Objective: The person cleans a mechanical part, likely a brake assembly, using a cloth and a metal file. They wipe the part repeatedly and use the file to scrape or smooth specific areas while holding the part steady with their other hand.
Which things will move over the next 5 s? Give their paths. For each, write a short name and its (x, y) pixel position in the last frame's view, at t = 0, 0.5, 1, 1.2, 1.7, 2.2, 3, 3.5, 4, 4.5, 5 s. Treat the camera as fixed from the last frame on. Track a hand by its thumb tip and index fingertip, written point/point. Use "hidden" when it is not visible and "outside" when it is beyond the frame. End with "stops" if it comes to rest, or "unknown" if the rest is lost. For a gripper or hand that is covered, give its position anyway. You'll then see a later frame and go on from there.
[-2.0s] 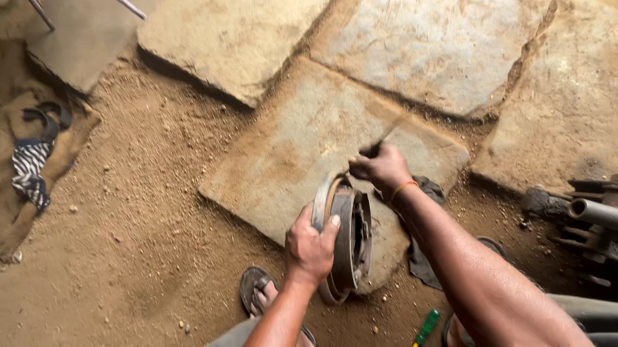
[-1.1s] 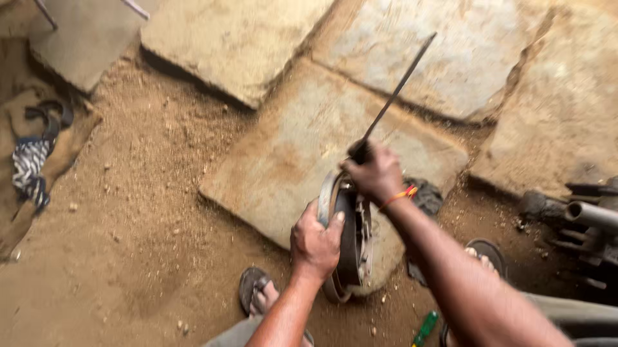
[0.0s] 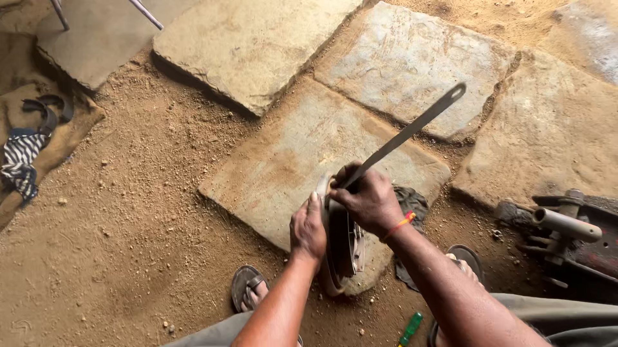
round metal drum brake assembly: (343, 239) (331, 231) (339, 238) (339, 234) (338, 239) (334, 241) (337, 236) (339, 234) (339, 233) (338, 236) (340, 239)
long flat metal hacksaw blade: (396, 142) (404, 244) (419, 160) (400, 130) (382, 159) (392, 180) (406, 181) (402, 163) (392, 133) (399, 136) (404, 150)
left hand: (310, 194)/(325, 198) (292, 191)/(308, 190) (303, 190)/(316, 179) (305, 188)/(317, 183) (304, 188)/(316, 185) (304, 185)/(319, 180) (307, 184)/(321, 181) (307, 186)/(319, 184) (310, 186)/(314, 181) (308, 191)/(321, 189) (312, 194)/(327, 185)
right hand: (333, 195)/(341, 182) (337, 258)/(335, 256) (342, 199)/(342, 188) (340, 180)/(340, 175) (333, 210)/(337, 203) (336, 214)/(342, 207) (344, 217)/(347, 213) (343, 203)/(346, 200) (341, 180)/(346, 177) (348, 183)/(350, 194) (349, 193)/(348, 193)

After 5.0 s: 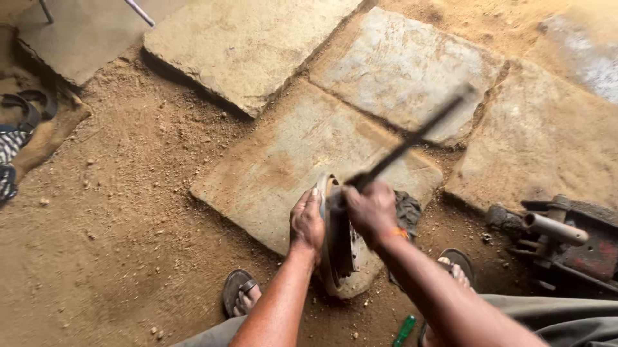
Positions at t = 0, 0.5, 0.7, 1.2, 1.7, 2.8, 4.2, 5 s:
round metal drum brake assembly: (338, 235) (340, 236) (337, 249) (340, 222) (336, 225) (337, 232) (343, 237) (338, 232)
long flat metal hacksaw blade: (401, 148) (416, 165) (407, 186) (408, 174) (384, 170) (368, 121) (398, 143) (384, 138)
left hand: (311, 191)/(325, 183) (317, 202)/(324, 198) (321, 204)/(320, 204) (317, 192)/(328, 187) (316, 187)/(325, 195) (301, 189)/(316, 185) (320, 200)/(337, 207) (312, 200)/(328, 204)
right hand: (347, 190)/(345, 190) (360, 187)/(369, 197) (354, 198)/(357, 209) (350, 199)/(348, 202) (342, 215)/(344, 213) (334, 180)/(334, 181) (352, 181)/(354, 183) (345, 180)/(347, 182)

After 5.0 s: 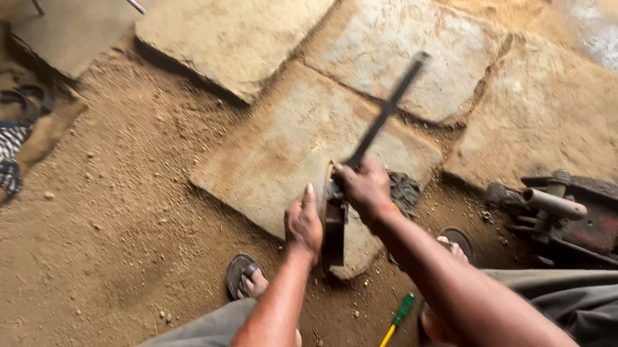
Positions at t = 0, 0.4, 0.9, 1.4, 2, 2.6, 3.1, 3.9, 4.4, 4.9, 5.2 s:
round metal drum brake assembly: (334, 220) (329, 223) (324, 220) (323, 221) (326, 216) (322, 220) (324, 225) (331, 231) (335, 229) (335, 221) (325, 232)
long flat metal hacksaw blade: (379, 123) (361, 117) (369, 120) (358, 150) (365, 110) (347, 152) (341, 150) (387, 125) (383, 121) (394, 117) (353, 147)
left hand: (307, 188)/(324, 192) (299, 181)/(321, 181) (292, 177)/(312, 178) (292, 180)/(311, 200) (296, 175)/(314, 183) (295, 177)/(313, 186) (296, 182)/(310, 195) (307, 202)/(316, 201) (312, 200)/(327, 209) (312, 197)/(325, 213) (297, 194)/(310, 195)
right hand: (340, 168)/(342, 169) (329, 171)/(334, 174) (323, 177)/(325, 179) (320, 206)/(323, 206) (322, 171)/(323, 176) (317, 212)/(322, 206) (318, 209)/(321, 198) (343, 161)/(351, 162) (346, 168)/(350, 171) (352, 154)/(353, 157) (329, 198)/(331, 202)

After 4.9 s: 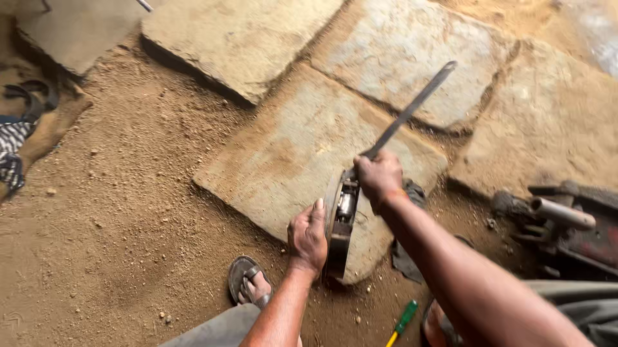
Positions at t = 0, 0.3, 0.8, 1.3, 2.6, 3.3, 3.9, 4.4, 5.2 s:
round metal drum brake assembly: (341, 227) (330, 237) (334, 239) (342, 220) (335, 225) (336, 223) (335, 229) stops
long flat metal hacksaw blade: (401, 120) (358, 152) (388, 197) (389, 174) (411, 156) (383, 118) (366, 120) (375, 105) (378, 106)
left hand: (317, 202)/(331, 218) (303, 199)/(316, 200) (327, 197)/(333, 195) (325, 189)/(331, 190) (315, 189)/(320, 198) (315, 188)/(324, 206) (312, 183)/(322, 197) (313, 184)/(323, 192) (313, 186)/(320, 198)
right hand: (358, 158)/(359, 160) (334, 203)/(336, 206) (362, 198)/(358, 205) (363, 190)/(360, 197) (367, 175)/(370, 175) (350, 165)/(352, 157) (336, 178)/(343, 166) (344, 160)/(350, 152) (346, 160)/(351, 150)

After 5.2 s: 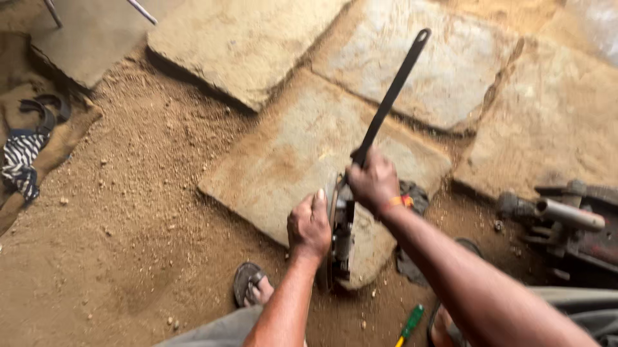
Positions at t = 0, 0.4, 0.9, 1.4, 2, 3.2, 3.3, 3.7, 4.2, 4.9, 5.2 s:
round metal drum brake assembly: (341, 233) (340, 232) (339, 228) (336, 232) (333, 227) (342, 237) (341, 236) (349, 235) (351, 233) (352, 233) (356, 235)
long flat metal hacksaw blade: (384, 108) (371, 119) (362, 118) (366, 118) (337, 141) (405, 123) (440, 149) (469, 182) (480, 157) (485, 185) (487, 191)
left hand: (319, 190)/(326, 202) (317, 186)/(329, 199) (313, 185)/(324, 207) (307, 184)/(322, 195) (306, 181)/(318, 193) (319, 191)/(330, 212) (319, 192)/(330, 202) (327, 195)/(337, 208) (324, 193)/(334, 213) (332, 190)/(332, 186) (342, 196)/(344, 199)
right hand: (352, 163)/(357, 153) (345, 178)/(350, 166) (341, 171)/(349, 160) (330, 185)/(337, 173) (330, 204)/(333, 188) (403, 151)/(403, 157) (436, 171)/(438, 164) (462, 178)/(457, 180) (475, 169)/(464, 171) (487, 166)/(461, 167) (490, 162)/(454, 154)

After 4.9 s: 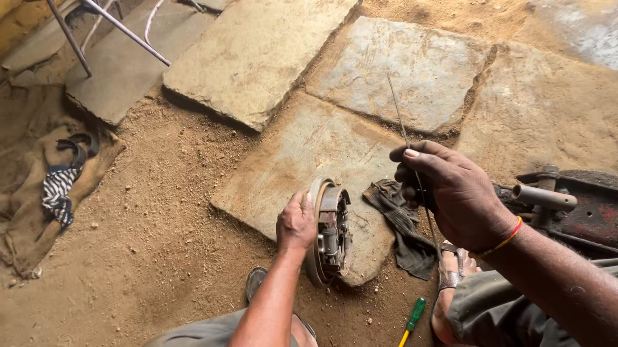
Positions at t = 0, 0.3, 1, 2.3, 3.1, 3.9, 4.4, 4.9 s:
round metal drum brake assembly: (329, 232) (331, 233) (325, 228) (330, 234) (327, 220) (326, 220) (323, 220) (326, 227)
long flat metal hacksaw blade: (414, 169) (415, 173) (412, 189) (408, 222) (412, 199) (409, 202) (399, 194) (405, 196)
left hand: (307, 193)/(310, 191) (315, 197)/(319, 201) (299, 198)/(309, 209) (321, 203)/(326, 206) (315, 190)/(323, 201) (313, 185)/(320, 198) (309, 183)/(318, 197) (309, 185)/(314, 211)
right hand: (412, 152)/(396, 157) (412, 148)/(388, 145) (404, 148)/(379, 153) (378, 193)/(365, 177) (338, 180)/(343, 177) (335, 185)/(342, 187) (325, 184)/(335, 185) (333, 185)/(328, 183)

